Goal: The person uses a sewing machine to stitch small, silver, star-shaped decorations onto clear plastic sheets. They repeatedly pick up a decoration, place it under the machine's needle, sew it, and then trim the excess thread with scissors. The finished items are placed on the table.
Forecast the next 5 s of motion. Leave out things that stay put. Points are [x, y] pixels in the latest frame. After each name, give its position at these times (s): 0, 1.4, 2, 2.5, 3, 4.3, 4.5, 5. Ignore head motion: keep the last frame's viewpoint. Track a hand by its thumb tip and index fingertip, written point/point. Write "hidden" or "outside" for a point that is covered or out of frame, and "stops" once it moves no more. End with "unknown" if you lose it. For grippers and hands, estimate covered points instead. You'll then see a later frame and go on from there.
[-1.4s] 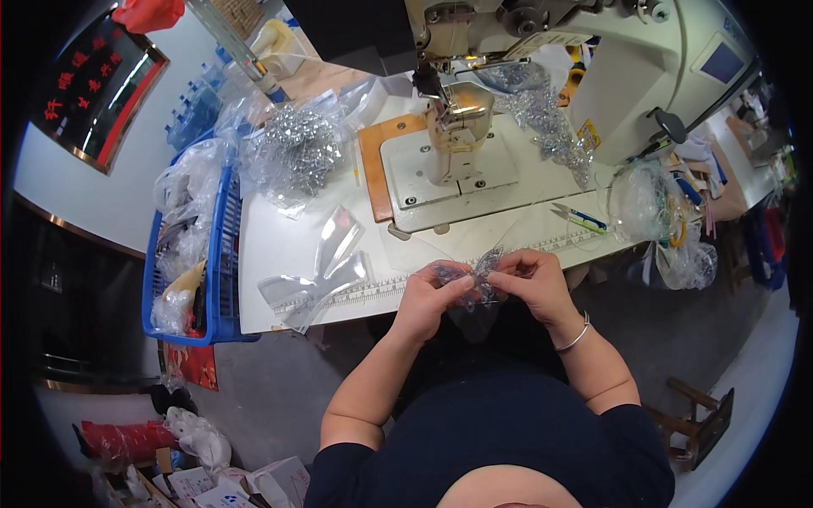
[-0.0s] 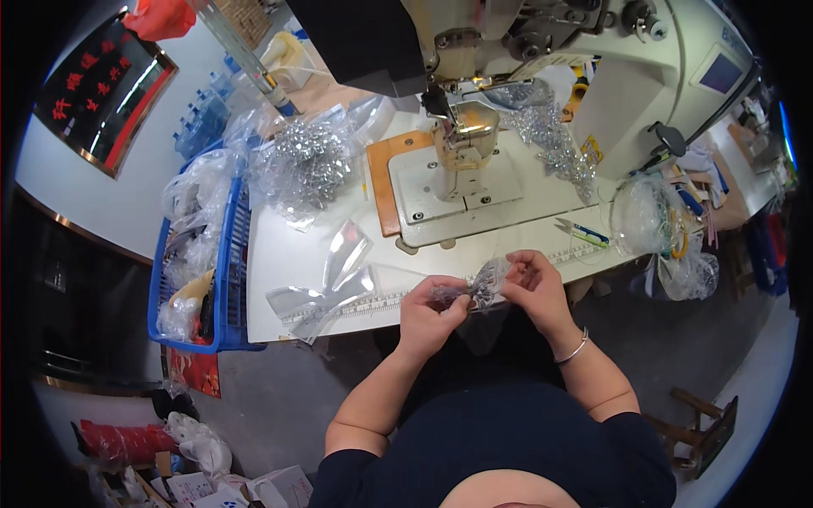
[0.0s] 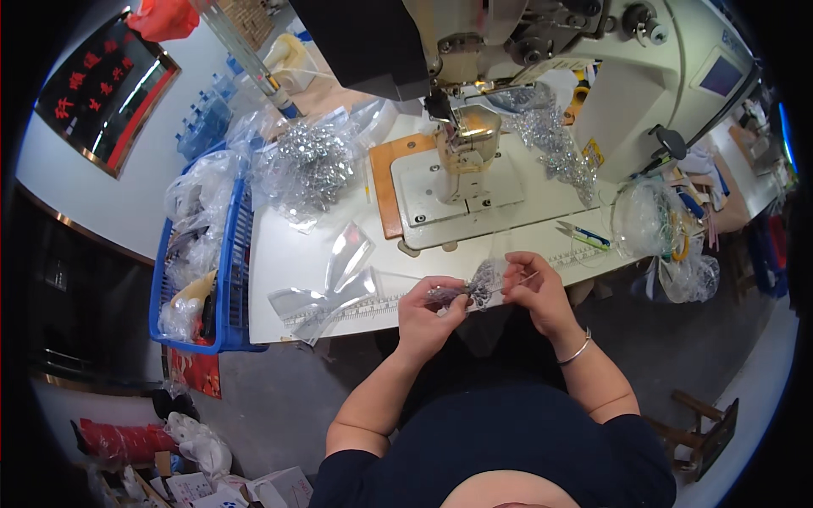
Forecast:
silver rhinestone decoration: [479, 290] [464, 269] [469, 276] [473, 236] [453, 142] [453, 143] [451, 147] [456, 158]
clear plastic bow sheet: [476, 291] [464, 277] [471, 270] [473, 236] [453, 145] [453, 145] [451, 148] [456, 158]
left hand: [463, 298]/[458, 283] [457, 276]/[449, 267] [458, 292]/[459, 261] [463, 250]/[454, 221] [438, 148]/[433, 137] [431, 133]/[428, 113] [429, 130]/[427, 112] [430, 159]/[426, 141]
right hand: [512, 278]/[511, 263] [470, 281]/[480, 273] [486, 262]/[488, 259] [492, 231]/[497, 228] [474, 136]/[482, 142] [470, 125]/[476, 130] [470, 127]/[474, 129] [472, 166]/[484, 147]

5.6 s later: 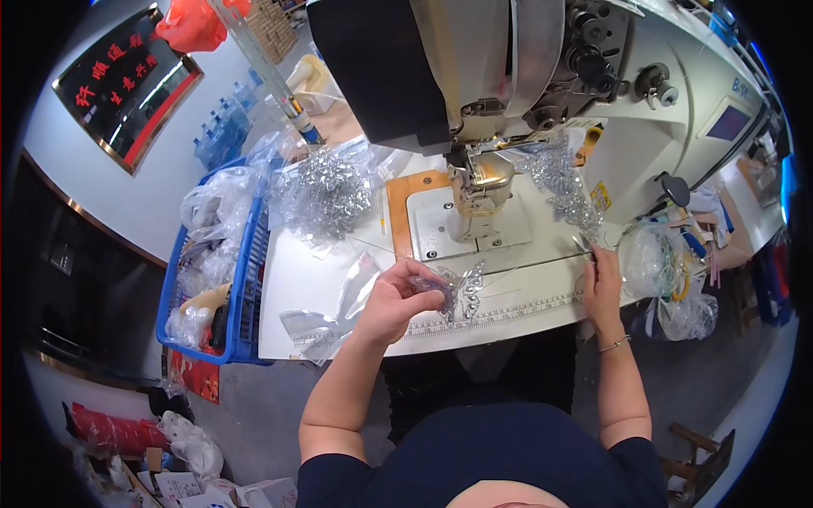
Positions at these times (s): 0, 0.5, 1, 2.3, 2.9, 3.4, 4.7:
silver rhinestone decoration: [457, 292] [461, 316] [458, 309] [468, 305] [459, 296] [462, 299] [462, 289]
clear plastic bow sheet: [453, 292] [461, 318] [460, 303] [470, 300] [454, 292] [463, 294] [462, 292]
green and blue thread snips: [588, 250] [495, 310] [567, 309] [491, 308] [562, 278] stops
left hand: [439, 294]/[432, 277] [443, 313]/[437, 296] [443, 333]/[449, 337] [463, 342]/[468, 341] [439, 293]/[436, 273] [452, 319]/[444, 286] [435, 296]/[444, 270]
right hand: [585, 267]/[586, 247] [497, 319]/[493, 302] [561, 310]/[563, 297] [503, 319]/[501, 302] [562, 262]/[563, 246] [472, 345]/[503, 272] [477, 297]/[484, 279]

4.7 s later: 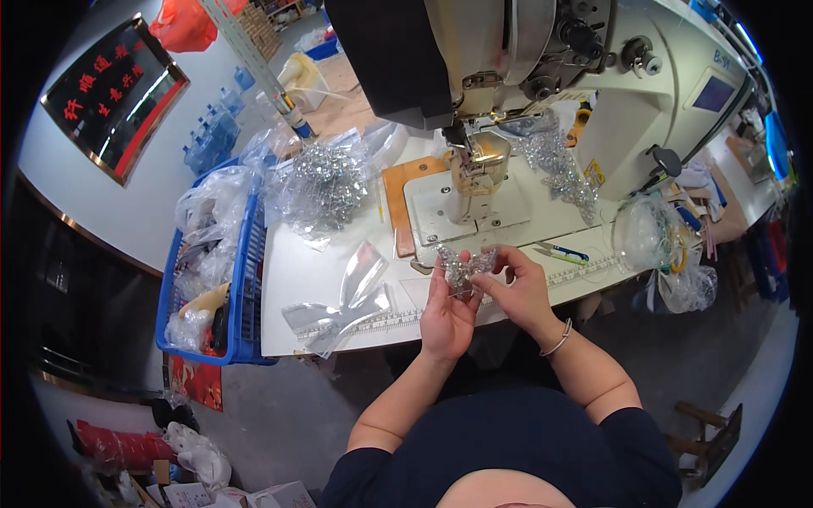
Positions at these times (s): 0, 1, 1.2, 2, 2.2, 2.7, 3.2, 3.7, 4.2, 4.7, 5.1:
silver rhinestone decoration: [465, 269] [466, 275] [460, 277] [459, 280] [456, 275] [460, 280] [463, 274] [463, 277] [465, 284] [464, 285] [491, 291]
clear plastic bow sheet: [465, 273] [459, 269] [454, 266] [459, 280] [456, 275] [460, 282] [463, 278] [463, 281] [466, 287] [472, 292] [490, 289]
green and blue thread snips: [563, 253] [563, 253] [563, 253] [563, 253] [563, 253] [563, 253] [563, 253] [563, 253] [563, 253] [557, 261] [604, 247]
left hand: [439, 279]/[446, 253] [446, 285]/[451, 258] [442, 282]/[451, 257] [450, 287]/[445, 267] [444, 285]/[438, 265] [446, 286]/[445, 266] [448, 285]/[447, 264] [440, 285]/[445, 263] [457, 291]/[444, 268] [471, 323]/[470, 301] [483, 290]/[478, 289]
right hand: [481, 276]/[486, 258] [483, 278]/[484, 249] [476, 278]/[472, 264] [492, 263]/[495, 233] [513, 275]/[529, 245] [486, 286]/[494, 272] [486, 283]/[492, 272] [483, 281]/[493, 278] [487, 293]/[495, 284] [565, 269]/[565, 257] [604, 249]/[600, 239]

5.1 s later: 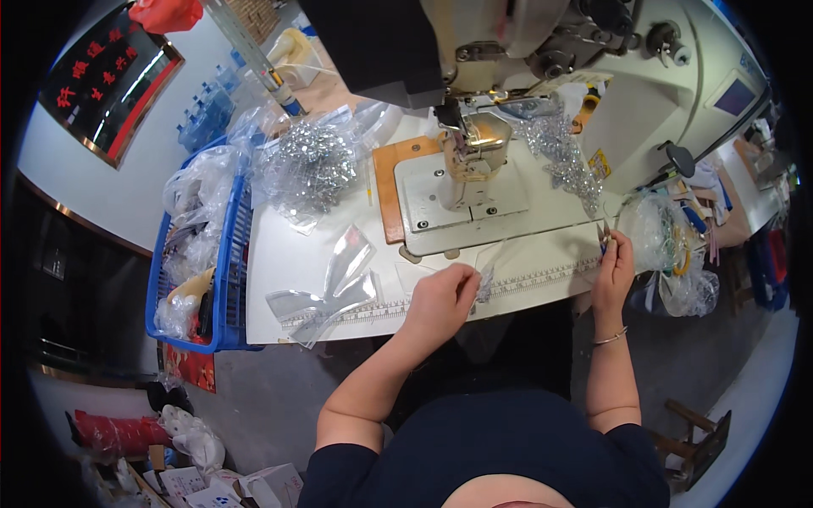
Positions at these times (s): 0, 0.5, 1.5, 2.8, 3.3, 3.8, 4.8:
clear plastic bow sheet: [481, 282] [482, 286] [474, 287] [467, 286] [466, 285] [465, 283] [401, 279]
green and blue thread snips: [606, 244] [507, 292] [494, 287] [490, 287] [488, 285] [488, 285] [541, 244]
left hand: [474, 283]/[469, 281] [473, 286]/[471, 284] [460, 287]/[463, 286] [444, 291]/[449, 290] [443, 293]/[447, 292] [442, 292]/[447, 292] [382, 300]/[386, 299]
right hand: [606, 246]/[602, 234] [511, 309]/[510, 295] [505, 303]/[505, 296] [499, 301]/[500, 294] [498, 300]/[498, 290] [499, 301]/[498, 290] [517, 273]/[525, 251]

